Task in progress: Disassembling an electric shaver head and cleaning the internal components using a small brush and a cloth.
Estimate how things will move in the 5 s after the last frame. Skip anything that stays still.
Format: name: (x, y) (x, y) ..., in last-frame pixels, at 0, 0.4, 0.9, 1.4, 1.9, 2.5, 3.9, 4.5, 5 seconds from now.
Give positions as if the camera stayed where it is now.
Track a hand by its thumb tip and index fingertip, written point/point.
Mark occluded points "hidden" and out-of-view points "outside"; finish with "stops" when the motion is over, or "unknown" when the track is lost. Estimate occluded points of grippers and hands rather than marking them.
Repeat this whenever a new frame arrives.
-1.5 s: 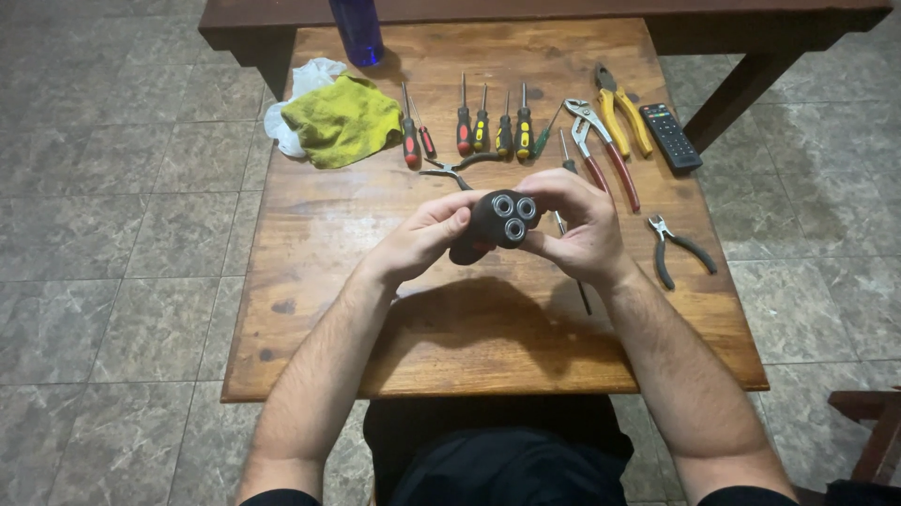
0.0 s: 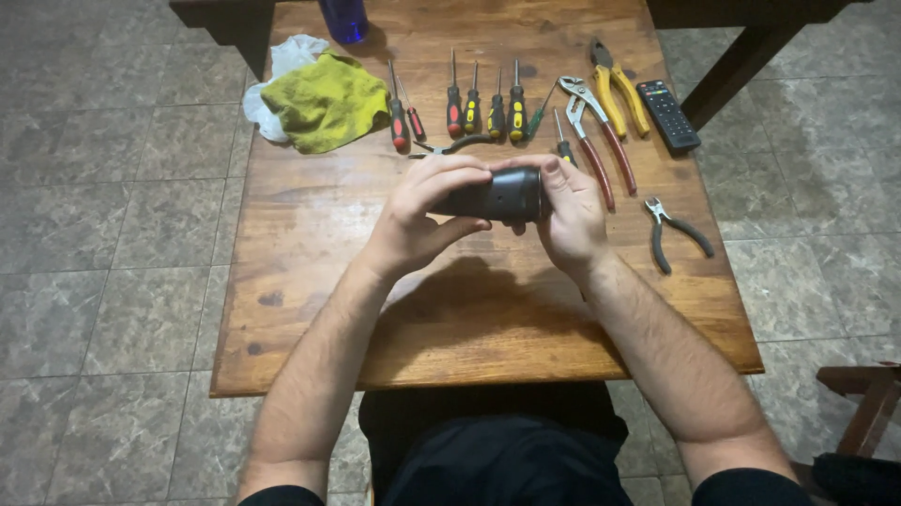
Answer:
black electric shaver body: (481, 197) (479, 196) (476, 190) (437, 154) (468, 208) (470, 240) (462, 236) (456, 237) (453, 232)
black triangular shaver head: (542, 194) (534, 193) (522, 191) (474, 129) (516, 201) (514, 232) (501, 226) stops
left hand: (490, 224)/(490, 174) (488, 217)/(489, 177) (477, 199)/(481, 165) (417, 149)/(431, 133) (479, 236)/(481, 182) (491, 268)/(491, 211) (484, 262)/(489, 205) (477, 265)/(483, 206) (472, 260)/(481, 201)
right hand: (552, 156)/(507, 156) (528, 179)/(502, 160) (579, 152)/(506, 157) (516, 227)/(485, 197) (506, 209)/(493, 172) (494, 245)/(484, 211) (491, 235)/(473, 205) (494, 230)/(466, 206) (497, 218)/(471, 207)

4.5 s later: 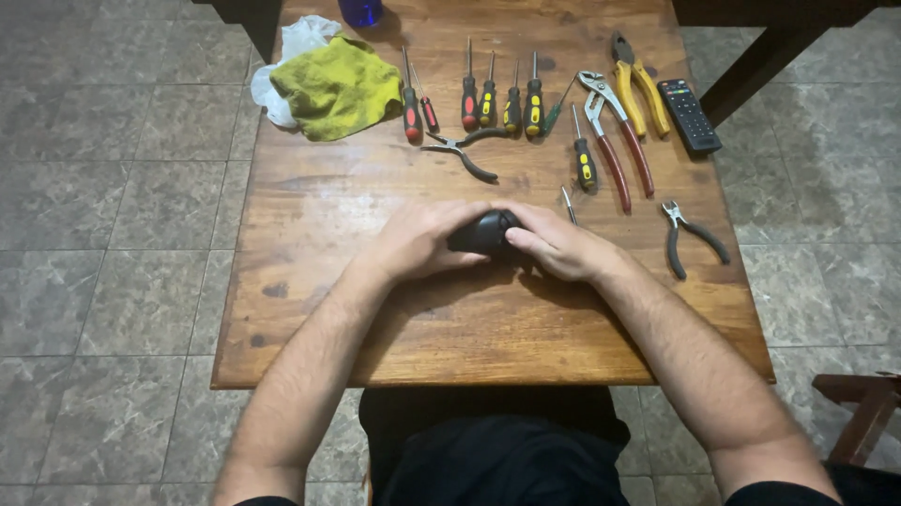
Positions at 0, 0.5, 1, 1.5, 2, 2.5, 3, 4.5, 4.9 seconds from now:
black electric shaver body: (469, 235) (466, 229) (453, 223) (447, 217) (443, 217) (444, 226) (442, 221) (419, 208) (419, 208)
black triangular shaver head: (510, 229) (509, 225) (511, 217) (508, 215) (505, 212) (507, 213) (505, 212) (499, 212) (498, 211)
left hand: (489, 264)/(498, 203) (484, 258)/(496, 198) (480, 256)/(488, 195) (471, 253)/(478, 194) (467, 251)/(472, 194) (464, 258)/(475, 207) (458, 253)/(470, 203) (492, 226)/(500, 189) (492, 230)/(495, 193)
right hand: (508, 229)/(480, 203) (512, 217)/(485, 204) (529, 196)/(498, 193) (517, 208)/(495, 194) (514, 206)/(497, 188) (514, 206)/(498, 189) (516, 204)/(500, 187) (514, 211)/(513, 180) (499, 218)/(498, 199)

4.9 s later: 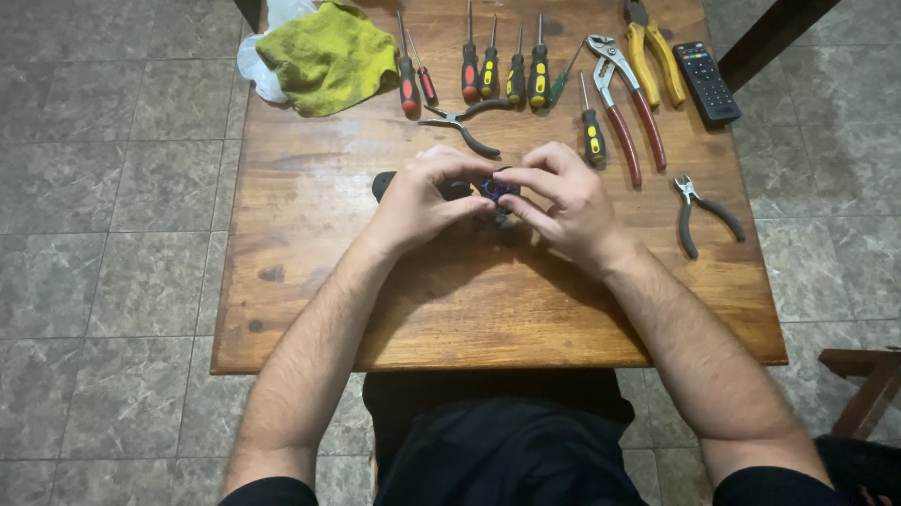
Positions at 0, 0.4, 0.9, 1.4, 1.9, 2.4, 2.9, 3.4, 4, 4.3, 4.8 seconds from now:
black triangular shaver head: (500, 188) (502, 188) (499, 195) (499, 182) (505, 175) (502, 175) (505, 178) (504, 175) (515, 165) (516, 166) (515, 173)
blue plastic blade retainer: (497, 188) (495, 189) (494, 198) (496, 182) (507, 175) (509, 174) (508, 168) (507, 168) (515, 165) (515, 166) (513, 173)
left hand: (493, 208)/(496, 169) (496, 212)/(495, 174) (497, 217)/(496, 182) (494, 207)/(492, 166) (493, 187)/(492, 149) (507, 186)/(504, 158) (508, 173)/(505, 165) (504, 171)/(500, 167) (507, 184)/(501, 138) (506, 183)/(498, 139) (505, 182)/(496, 144)
right hand: (501, 196)/(500, 175) (498, 198)/(495, 181) (494, 201)/(491, 187) (506, 199)/(513, 162) (521, 181)/(526, 147) (514, 185)/(521, 153) (510, 193)/(522, 154) (512, 194)/(520, 156) (535, 169)/(540, 132) (537, 171)/(541, 136) (523, 178)/(523, 150)

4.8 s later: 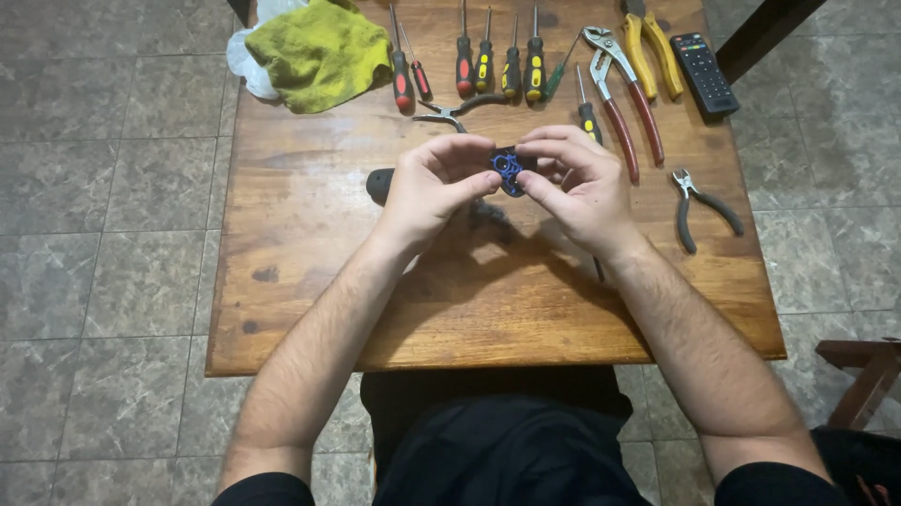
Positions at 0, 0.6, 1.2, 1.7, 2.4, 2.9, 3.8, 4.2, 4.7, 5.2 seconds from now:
black triangular shaver head: (511, 169) (509, 188) (508, 189) (511, 188) (512, 178) (515, 165) (507, 182) (506, 182) (507, 178) (490, 173)
blue plastic blade retainer: (508, 169) (508, 179) (508, 189) (512, 184) (512, 173) (515, 164) (510, 185) (513, 186) (526, 173) (553, 181)
left hand: (500, 177)/(491, 139) (509, 193)/(507, 157) (505, 187)/(497, 164) (499, 196)/(504, 151) (506, 200)/(500, 150) (500, 183)/(495, 147) (508, 211)/(510, 142) (505, 207)/(504, 138) (501, 208)/(499, 144) (484, 207)/(479, 140)
right hand: (519, 173)/(519, 145) (505, 188)/(510, 168) (497, 211)/(509, 170) (502, 214)/(524, 176) (507, 201)/(521, 185) (515, 190)/(535, 196) (509, 200)/(517, 158) (519, 190)/(535, 176) (535, 173)/(541, 153) (558, 187)/(570, 176)

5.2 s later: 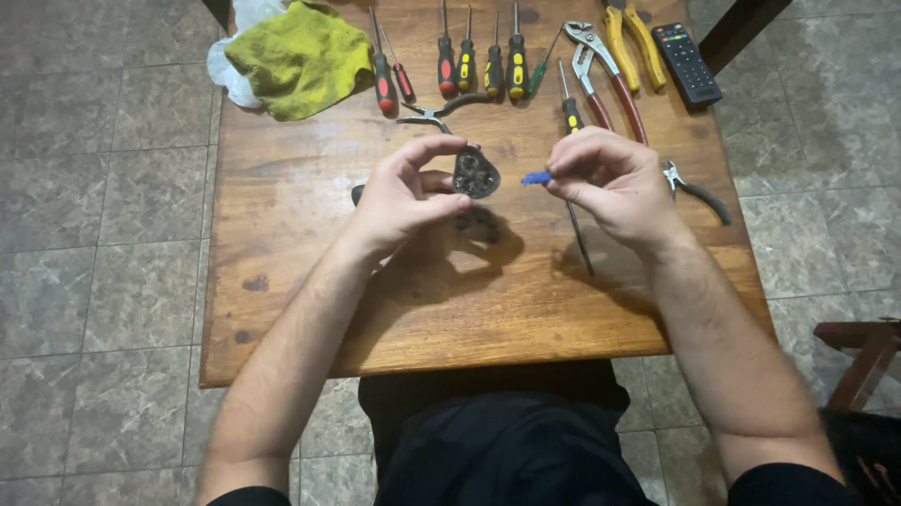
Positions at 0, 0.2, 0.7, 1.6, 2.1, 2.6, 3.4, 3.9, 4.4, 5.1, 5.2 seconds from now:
black electric shaver body: (360, 195) (360, 195) (360, 195) (360, 195) (417, 195) (403, 189) (385, 184) stops
black triangular shaver head: (474, 173) (475, 182) (486, 265) (488, 272) stops
blue plastic blade retainer: (536, 179) (534, 194) (528, 201) (526, 191) (521, 193) (507, 217) (500, 197) (492, 185) (497, 175) (500, 165) (501, 167)
thin black-handled brush: (577, 232) (577, 232) (577, 232) (577, 232) (577, 232) (577, 232) (546, 185) (568, 147) (608, 27) (587, 48) (586, 51)
left hand: (469, 207)/(462, 141) (469, 212)/(465, 145) (477, 291)/(488, 235) (516, 237)/(520, 174) (429, 229)/(440, 175) (408, 223)/(427, 172) (493, 210)/(503, 184) (482, 191)/(488, 165) (481, 180)/(481, 156) stops
right hand: (541, 184)/(553, 173) (541, 198)/(549, 197) (534, 201)/(537, 199) (532, 196)/(532, 183) (530, 194)/(528, 189) (518, 207)/(510, 202) (576, 211)/(560, 206) (553, 193)/(562, 173) (563, 169)/(575, 164) (571, 190)/(552, 186) (568, 191)/(551, 188)

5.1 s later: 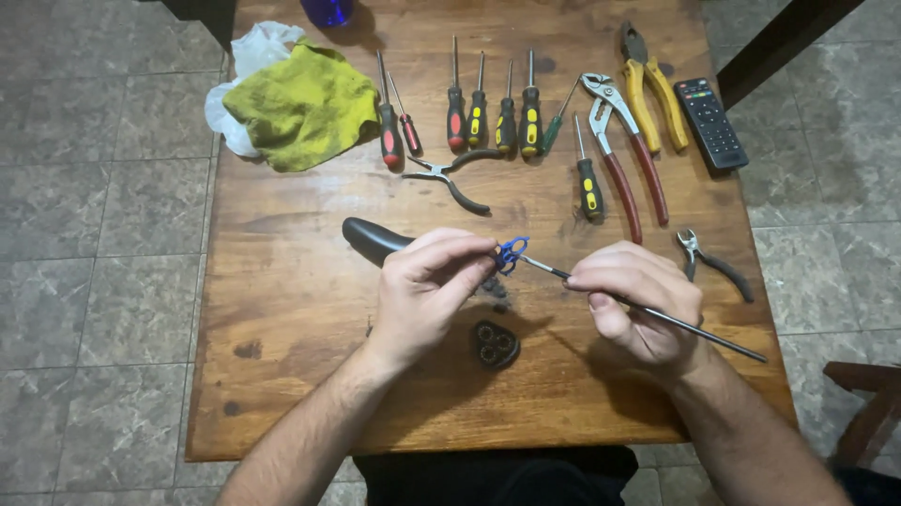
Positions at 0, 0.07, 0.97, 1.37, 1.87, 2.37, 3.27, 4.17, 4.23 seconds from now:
thin black-handled brush: (641, 308) (637, 310) (630, 314) (616, 311) (635, 306) (637, 307) (610, 319) (605, 314) (623, 308)
left hand: (491, 260)/(496, 243) (494, 262)/(498, 245) (501, 264)/(511, 251) (506, 276)/(498, 223) (493, 261)/(492, 236) (488, 255)/(487, 233) (496, 259)/(510, 256) (496, 256)/(503, 251) (489, 252)/(493, 243)
right hand: (588, 294)/(567, 282) (585, 296)/(566, 285) (573, 293)/(555, 286) (564, 292)/(546, 283) (577, 290)/(557, 284) (577, 289)/(557, 288) (558, 300)/(543, 294) (556, 295)/(539, 291) (567, 295)/(549, 291)

